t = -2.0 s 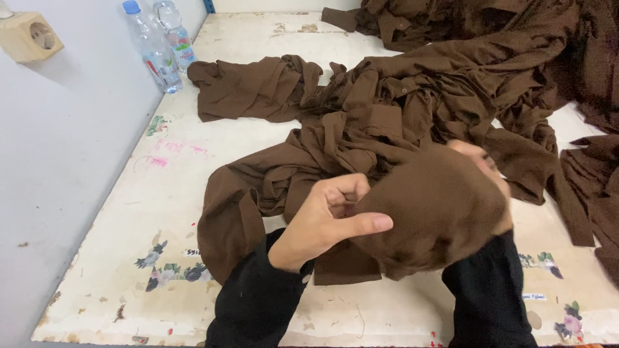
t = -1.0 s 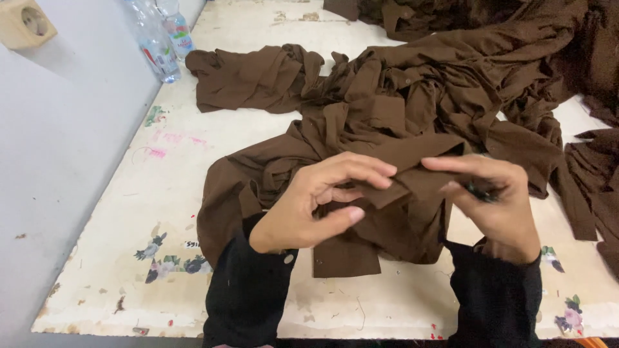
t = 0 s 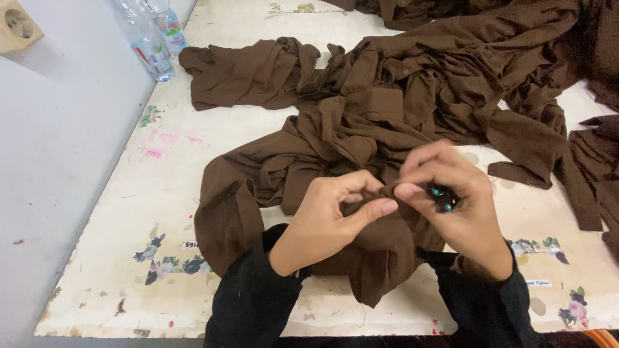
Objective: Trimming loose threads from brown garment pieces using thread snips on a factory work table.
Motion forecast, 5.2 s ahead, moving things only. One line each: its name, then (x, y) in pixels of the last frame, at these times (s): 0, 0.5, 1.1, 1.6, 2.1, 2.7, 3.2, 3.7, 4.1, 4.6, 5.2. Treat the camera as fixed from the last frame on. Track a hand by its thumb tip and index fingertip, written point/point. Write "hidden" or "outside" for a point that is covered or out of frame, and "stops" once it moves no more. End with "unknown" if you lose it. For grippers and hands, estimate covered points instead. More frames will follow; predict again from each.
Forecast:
brown shirt: (339, 179) (336, 177) (330, 177) (333, 178) (343, 179) (350, 174) stops
black and teal thread snips: (442, 197) (414, 220) (417, 219) (430, 216) (437, 210) (438, 196) (441, 198) (425, 211) (414, 214) (424, 190) (458, 193)
left hand: (395, 205)/(385, 209) (374, 178)/(361, 189) (364, 176)/(358, 165) (376, 184)/(361, 166) (398, 222)/(367, 130) (382, 187)/(360, 148) (396, 191)/(359, 140) (378, 184)/(353, 164) (368, 177)/(329, 176) (362, 172)/(321, 169) (410, 206)/(376, 163)
right hand: (397, 188)/(399, 191) (376, 207)/(374, 174) (427, 194)/(390, 188) (404, 188)/(389, 189) (412, 186)/(397, 175) (395, 184)/(396, 172) (407, 176)/(396, 179) (395, 184)/(392, 183) (380, 181)/(382, 175) (383, 177)/(380, 186) (412, 185)/(409, 201)

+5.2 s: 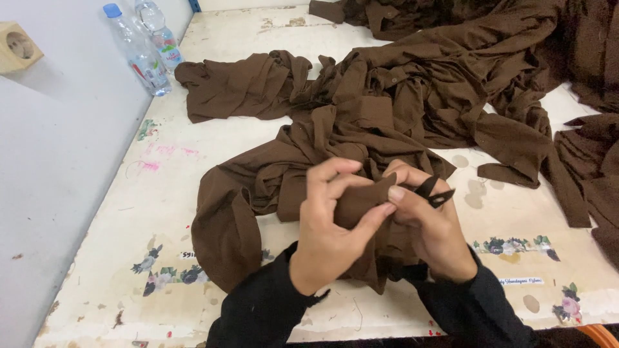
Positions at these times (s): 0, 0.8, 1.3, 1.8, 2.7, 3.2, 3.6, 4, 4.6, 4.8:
brown shirt: (334, 177) (336, 178) (337, 181) (335, 186) (315, 158) (309, 167) (315, 171) (312, 161) (318, 161) (314, 156)
black and teal thread snips: (433, 193) (431, 242) (494, 168) (565, 154) (379, 188) (376, 208) (356, 235) (374, 227) (357, 260) (383, 223)
left hand: (389, 207)/(356, 168) (355, 195)/(332, 162) (320, 160)/(290, 124) (352, 175)/(332, 164) (262, 201)/(258, 182) (267, 201)/(263, 196) (312, 198)/(315, 190) (337, 232)/(328, 199) (337, 220)/(334, 211) (321, 217)/(324, 209)
right hand: (391, 188)/(389, 202) (375, 217)/(373, 209) (481, 132)/(463, 128) (540, 118)/(544, 107) (381, 190)/(374, 172) (351, 198)/(346, 188) (325, 255)/(334, 193) (356, 214)/(347, 205) (331, 247)/(329, 241) (362, 208)/(359, 207)

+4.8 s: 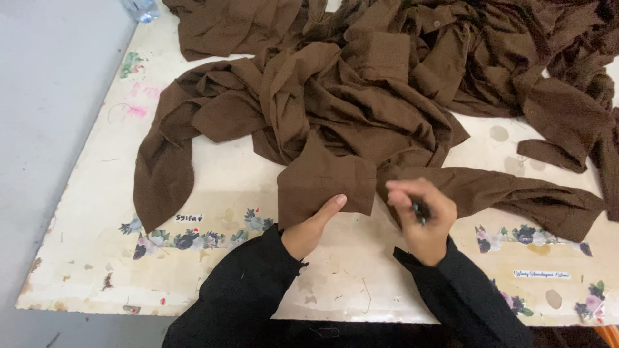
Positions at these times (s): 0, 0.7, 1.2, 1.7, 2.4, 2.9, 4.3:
brown shirt: (337, 116) (337, 114) (338, 119) (340, 118) (342, 120) (337, 122) (343, 128)
black and teal thread snips: (419, 210) (418, 196) (396, 212) (450, 190) (392, 210) (402, 202) (388, 215)
left hand: (341, 194)/(342, 182) (339, 186)/(337, 169) (368, 218)/(361, 198) (366, 224)/(355, 207) (366, 225)/(352, 203) (329, 178)/(320, 165) (368, 228)/(377, 210)
right hand: (394, 189)/(389, 186) (393, 178)/(396, 179) (372, 188)/(373, 192) (421, 174)/(409, 182) (376, 185)/(386, 196) (378, 194)/(379, 189) (371, 222)/(381, 204)

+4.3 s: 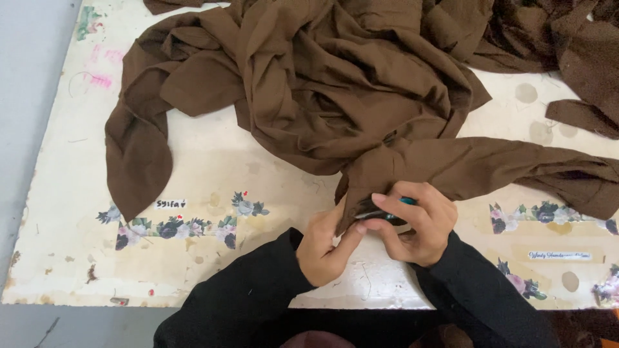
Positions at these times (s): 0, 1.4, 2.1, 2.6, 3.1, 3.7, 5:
brown shirt: (334, 102) (331, 106) (327, 106) (317, 109) (323, 109) (329, 108) (329, 166)
black and teal thread snips: (387, 210) (466, 166) (442, 147) (461, 154) (408, 218) (409, 205) (459, 248)
left hand: (363, 223)/(374, 201) (358, 189)/(363, 187) (362, 228)/(376, 206) (355, 208)/(366, 186) (369, 211)/(372, 194) (372, 200)/(367, 195) (393, 217)/(391, 209)
right hand: (366, 217)/(378, 197) (448, 151)/(428, 161) (418, 139)/(414, 141) (465, 138)/(445, 120) (371, 192)/(367, 193) (374, 185)/(373, 191) (437, 261)/(441, 207)

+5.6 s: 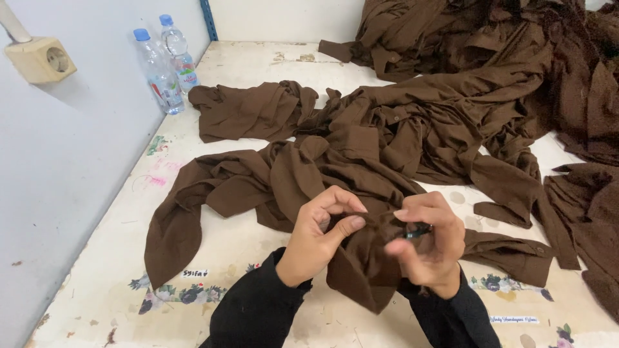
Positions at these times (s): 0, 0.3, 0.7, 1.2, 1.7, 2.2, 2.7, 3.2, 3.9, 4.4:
black and teal thread snips: (414, 231) (397, 239) (415, 213) (397, 221) (389, 215) (400, 233) (408, 215) (388, 216) (387, 219) (408, 218)
left hand: (363, 217)/(361, 215) (360, 215)/(355, 211) (367, 219)/(358, 210) (355, 214)/(339, 205) (360, 214)/(346, 206) (361, 213)/(365, 207) (356, 215)/(361, 219) (356, 215)/(361, 221) (354, 219)/(356, 219) (347, 208)/(350, 218)
right hand: (387, 245)/(404, 214) (369, 213)/(369, 203) (389, 197)/(384, 209) (377, 221)/(382, 201) (380, 210)/(377, 206) (380, 210)/(372, 213) (379, 212)/(387, 190) (372, 209)/(373, 198) (373, 216)/(379, 200) (388, 218)/(394, 199)

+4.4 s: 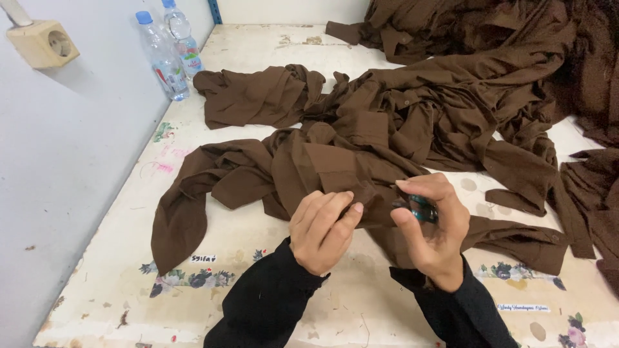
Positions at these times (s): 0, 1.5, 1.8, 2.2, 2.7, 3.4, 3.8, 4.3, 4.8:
brown shirt: (339, 177) (340, 181) (337, 180) (338, 181) (348, 177) (350, 186) (351, 180) stops
black and teal thread snips: (418, 209) (410, 257) (410, 228) (406, 215) (439, 193) (436, 201) (429, 210) (426, 216) (407, 214)
left hand: (354, 198)/(357, 209) (337, 181)/(320, 181) (351, 189)/(335, 191) (362, 190)/(351, 189) (364, 211)/(354, 149) (353, 187)/(358, 204) (355, 209)/(368, 212) (364, 209)/(367, 227) (356, 213)/(353, 235)
right hand: (396, 208)/(403, 189) (381, 267)/(366, 247) (366, 222)/(366, 202) (361, 203)/(374, 198) (401, 172)/(416, 180) (401, 179)/(404, 168) (395, 197)/(385, 200) (417, 207)/(396, 207) (396, 222)/(392, 201)

